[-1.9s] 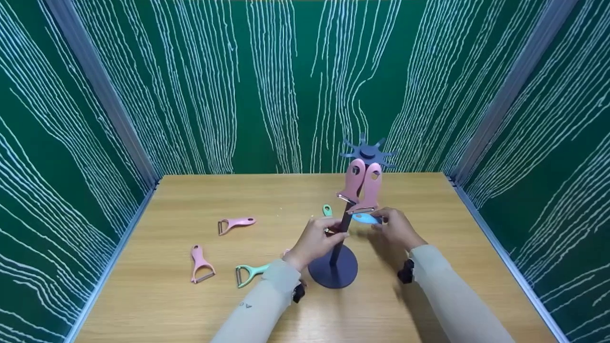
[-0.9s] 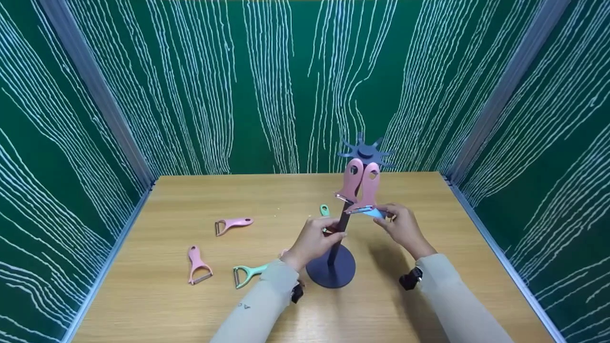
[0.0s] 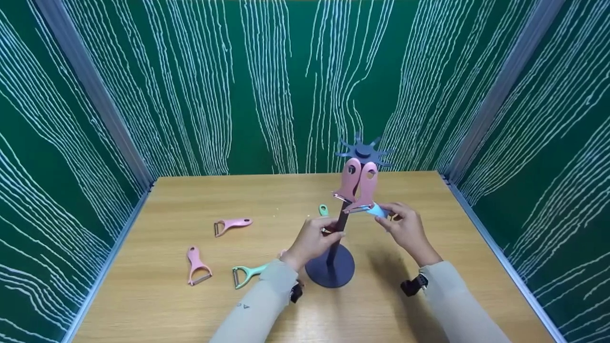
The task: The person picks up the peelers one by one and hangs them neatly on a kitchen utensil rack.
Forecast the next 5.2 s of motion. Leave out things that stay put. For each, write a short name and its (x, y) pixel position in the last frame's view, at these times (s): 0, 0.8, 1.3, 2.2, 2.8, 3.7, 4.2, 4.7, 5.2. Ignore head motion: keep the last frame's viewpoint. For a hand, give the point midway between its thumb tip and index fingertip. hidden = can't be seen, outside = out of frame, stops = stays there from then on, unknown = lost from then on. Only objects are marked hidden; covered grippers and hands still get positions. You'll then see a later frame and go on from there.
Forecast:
blue peeler: (378, 211) (382, 203) (389, 195) (399, 186) (403, 181) (395, 179) (386, 181) stops
right hand: (389, 210) (394, 205) (401, 198) (410, 191) (415, 187) (406, 185) (396, 187) (409, 187) (401, 203)

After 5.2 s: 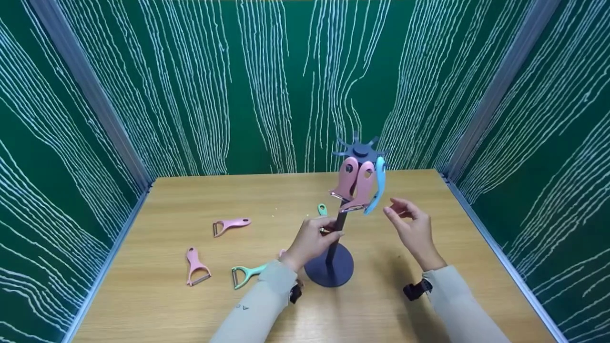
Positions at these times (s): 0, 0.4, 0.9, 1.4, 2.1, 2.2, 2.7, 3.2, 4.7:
mint green peeler: (323, 212) (323, 212) (323, 212) (323, 212) (323, 212) (323, 212) (326, 214) (347, 228) (354, 228)
right hand: (399, 202) (387, 214) (380, 224) (370, 229) (356, 234) (354, 235) (356, 235) (372, 238) (372, 233)

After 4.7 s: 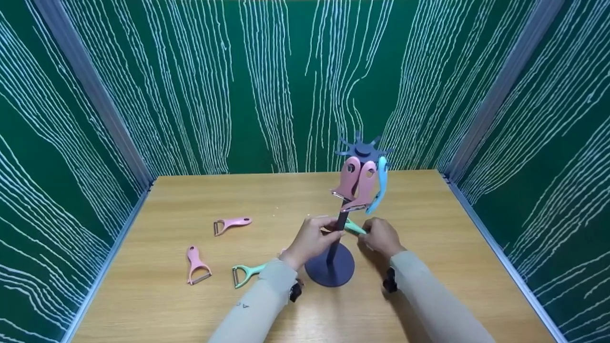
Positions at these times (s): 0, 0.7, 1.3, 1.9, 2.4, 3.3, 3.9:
mint green peeler: (355, 228) (362, 224) (369, 217) (377, 212) (381, 206) (389, 195) (393, 184)
right hand: (373, 233) (379, 229) (384, 221) (389, 214) (392, 207) (400, 196) (403, 187)

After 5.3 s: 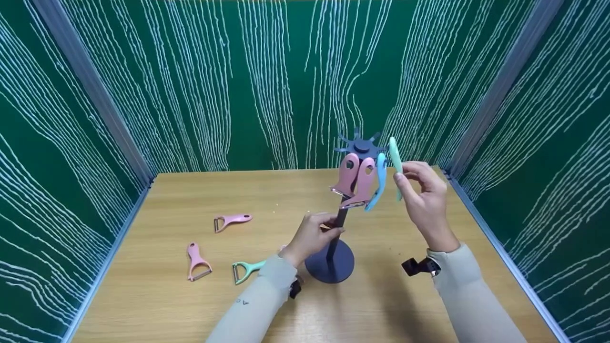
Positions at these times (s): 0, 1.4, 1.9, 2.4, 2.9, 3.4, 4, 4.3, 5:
left hand: (357, 224) (342, 221) (313, 228) (298, 236) (294, 241) (298, 248) (300, 251) (303, 255) (303, 259)
right hand: (409, 170) (400, 186) (382, 207) (363, 219) (348, 224) (341, 230) stops

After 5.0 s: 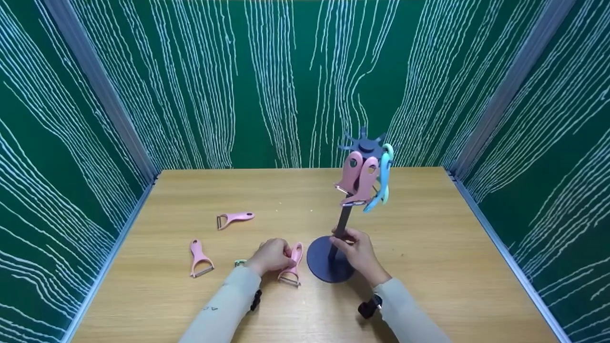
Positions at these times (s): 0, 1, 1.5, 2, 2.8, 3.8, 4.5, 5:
pink peeler: (294, 262) (297, 257) (296, 240) (297, 231) (294, 214) (296, 182) (300, 165) (309, 158)
left hand: (305, 258) (308, 257) (308, 243) (308, 233) (307, 214) (310, 182) (314, 166) (323, 159)

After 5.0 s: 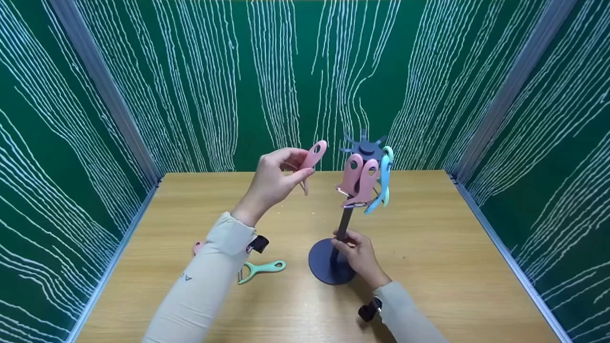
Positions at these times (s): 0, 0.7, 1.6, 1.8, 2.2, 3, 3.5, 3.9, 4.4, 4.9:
pink peeler: (311, 161) (327, 163) (338, 166) (340, 171) (348, 178) stops
left hand: (324, 161) (342, 164) (350, 169) (353, 173) (359, 180) (343, 182) (322, 196) (315, 208) (308, 220) (299, 239)

